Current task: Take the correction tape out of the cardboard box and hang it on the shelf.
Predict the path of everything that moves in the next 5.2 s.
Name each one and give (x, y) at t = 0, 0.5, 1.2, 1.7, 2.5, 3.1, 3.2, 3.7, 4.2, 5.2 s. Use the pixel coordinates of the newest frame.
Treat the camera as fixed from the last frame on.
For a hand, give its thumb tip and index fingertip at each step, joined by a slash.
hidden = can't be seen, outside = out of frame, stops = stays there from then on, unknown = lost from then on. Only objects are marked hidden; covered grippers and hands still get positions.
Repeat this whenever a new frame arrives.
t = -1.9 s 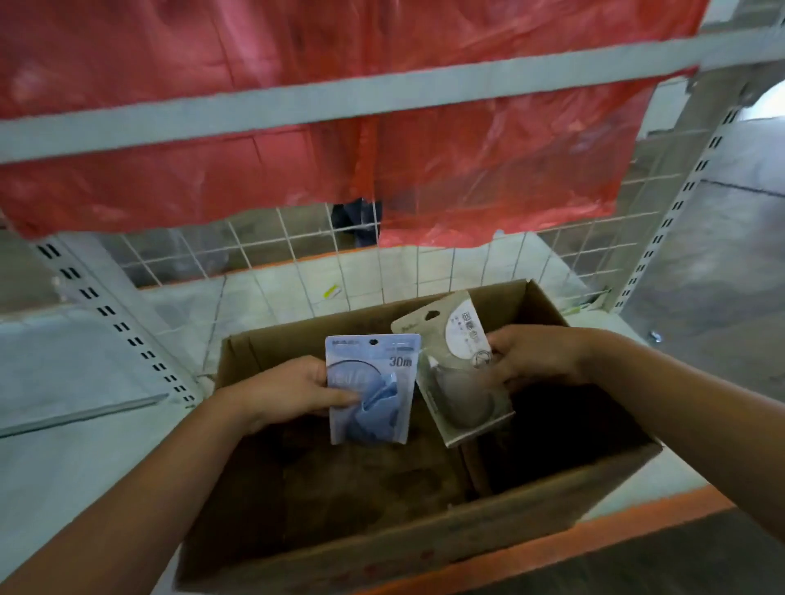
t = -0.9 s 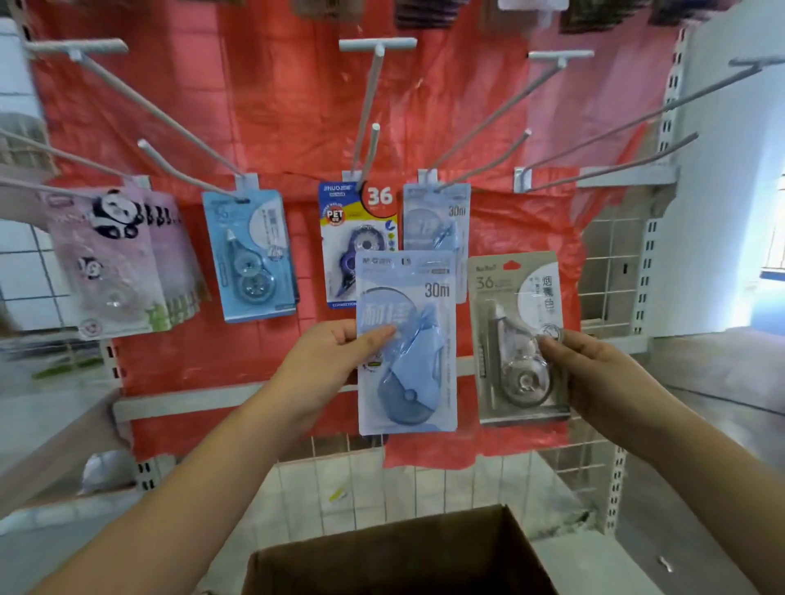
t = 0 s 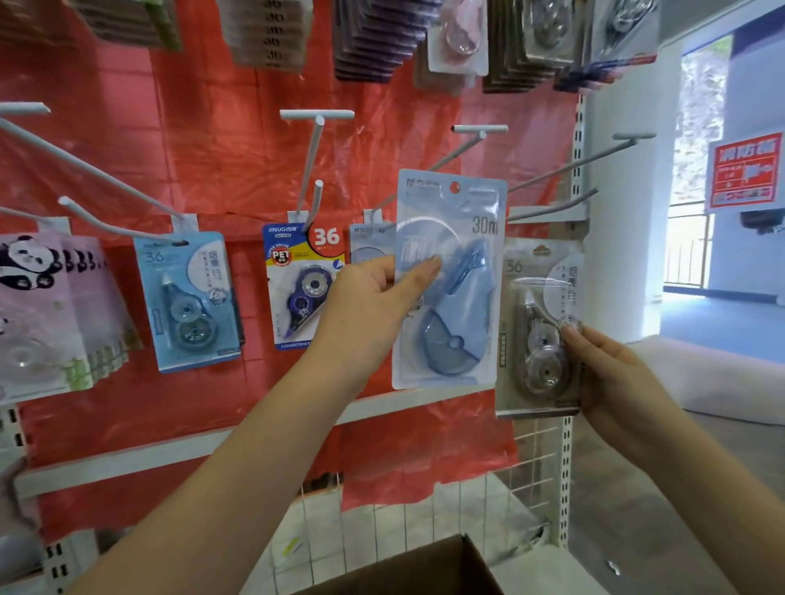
light blue 30m correction tape pack: (448, 280) (425, 290) (394, 286) (388, 280) stops
grey 36 correction tape pack: (540, 328) (523, 374) (431, 379) (378, 338) hidden hidden outside outside outside outside
left hand: (436, 254)/(438, 284) (410, 262)/(409, 289) (385, 271)/(372, 306) (328, 383)/(322, 400) (293, 232)/(243, 270) outside outside (636, 6)/(604, 46) (627, 49)/(594, 80) (611, 86)/(590, 114)
right hand: (566, 336)/(535, 332) (539, 371)/(512, 367) (450, 380)/(428, 380) (396, 373)/(378, 369) outside/(659, 37) outside outside outside outside outside

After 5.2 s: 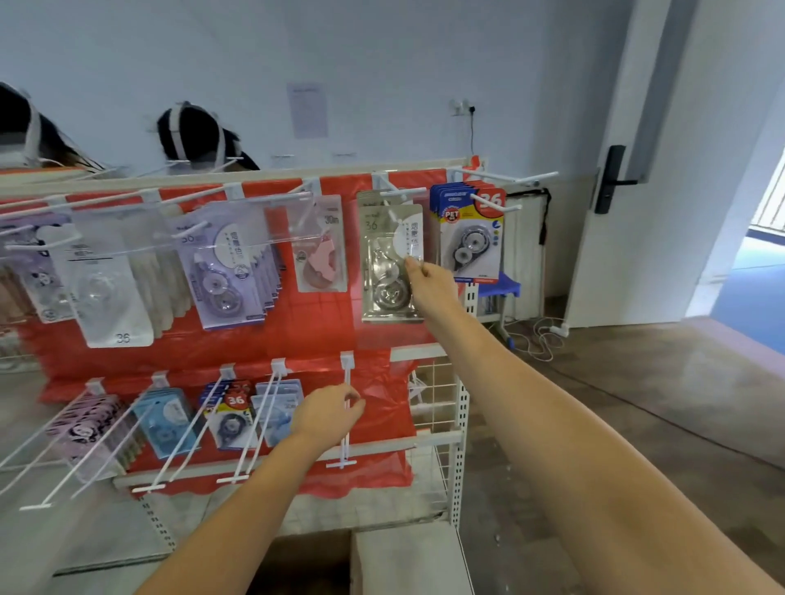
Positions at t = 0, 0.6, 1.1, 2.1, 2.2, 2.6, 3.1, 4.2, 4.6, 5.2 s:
grey 36 correction tape pack: (394, 261) (391, 247) (401, 244) stops
left hand: (361, 395)/(359, 395) (316, 408)/(313, 406) (213, 411)/(211, 403) outside outside outside outside outside outside outside
right hand: (409, 256)/(411, 286) (403, 249)/(397, 274) (309, 369)/(308, 377) outside outside outside outside/(282, 588) outside outside outside

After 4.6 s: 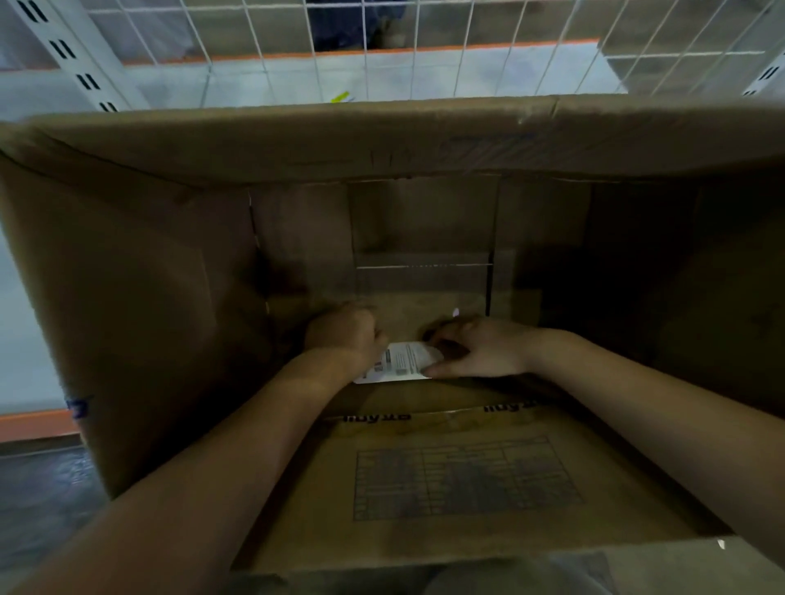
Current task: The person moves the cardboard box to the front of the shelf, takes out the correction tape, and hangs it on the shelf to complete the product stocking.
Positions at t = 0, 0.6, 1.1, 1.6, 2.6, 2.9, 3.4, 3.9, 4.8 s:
grey 36 correction tape pack: (411, 362) (403, 335) (429, 247) (425, 144) outside hidden hidden hidden hidden
left hand: (384, 325)/(376, 325) (356, 285)/(353, 288) (339, 263)/(328, 272) (353, 219)/(341, 219) outside/(164, 18) unknown
right hand: (419, 369)/(420, 337) (429, 353)/(425, 339) (440, 285)/(421, 266) (435, 191)/(416, 169) outside unknown

